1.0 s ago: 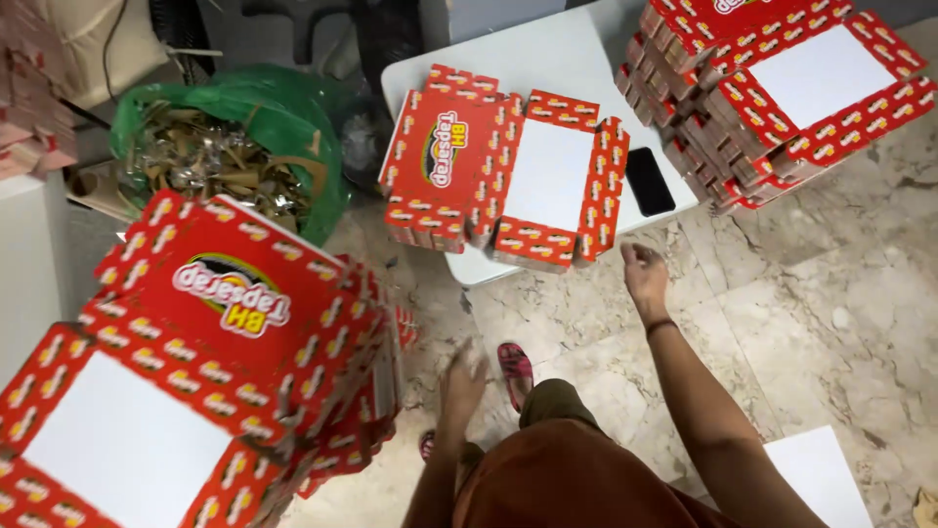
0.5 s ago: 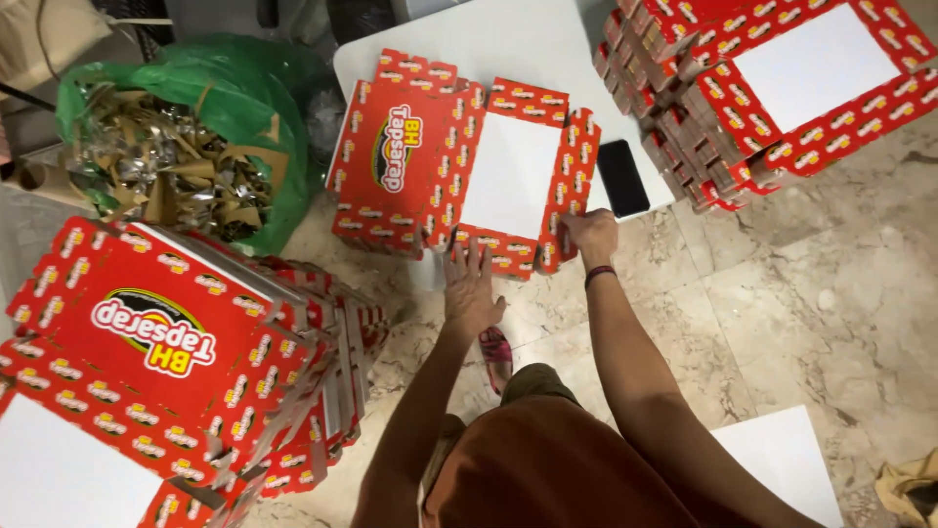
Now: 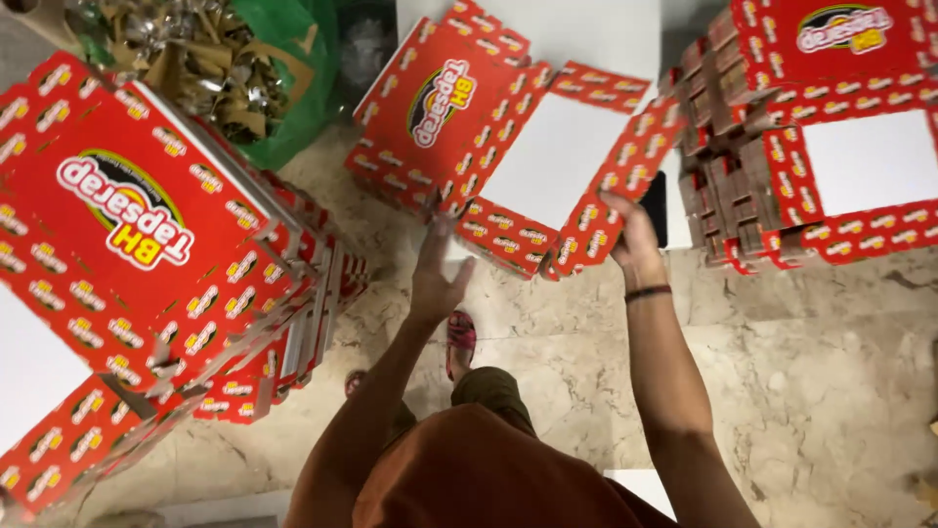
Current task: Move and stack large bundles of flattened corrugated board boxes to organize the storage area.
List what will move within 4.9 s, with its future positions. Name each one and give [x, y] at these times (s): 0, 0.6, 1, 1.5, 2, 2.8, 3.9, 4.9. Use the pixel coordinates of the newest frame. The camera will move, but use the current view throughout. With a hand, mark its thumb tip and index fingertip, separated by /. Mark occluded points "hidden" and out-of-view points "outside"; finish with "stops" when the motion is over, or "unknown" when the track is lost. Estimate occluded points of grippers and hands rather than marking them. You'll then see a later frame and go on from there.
bundle of flattened red printed boxes: [506, 136] [501, 261] [497, 256] [504, 253] [488, 310] [394, 463] [393, 410] [383, 442]
left hand: [474, 262]/[454, 224] [421, 370]/[435, 350] [405, 399]/[418, 359] [426, 363]/[421, 344] [364, 412]/[363, 405] outside [297, 476]/[293, 466] [298, 475]/[301, 455]
right hand: [599, 188]/[599, 185] [482, 387]/[471, 375] [418, 403]/[417, 401] [468, 164]/[491, 125] unknown

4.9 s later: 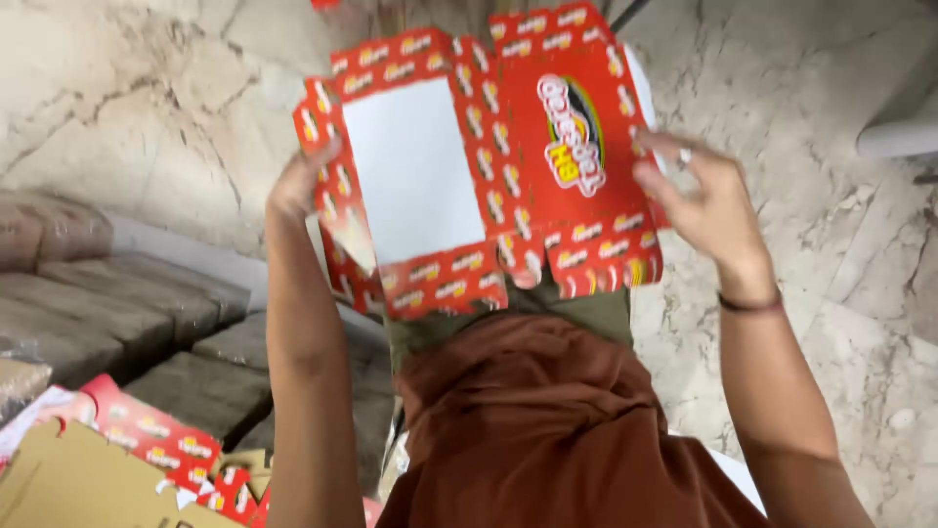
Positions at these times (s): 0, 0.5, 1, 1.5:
bundle of flattened red printed boxes: [484, 161] [503, 163] [483, 164] [451, 240]
left hand: [337, 133]/[346, 124] [364, 156]/[383, 163] [299, 174]/[285, 140] [236, 150]/[261, 142]
right hand: [636, 162]/[637, 134] outside/[582, 4] outside [641, 271]/[762, 166]

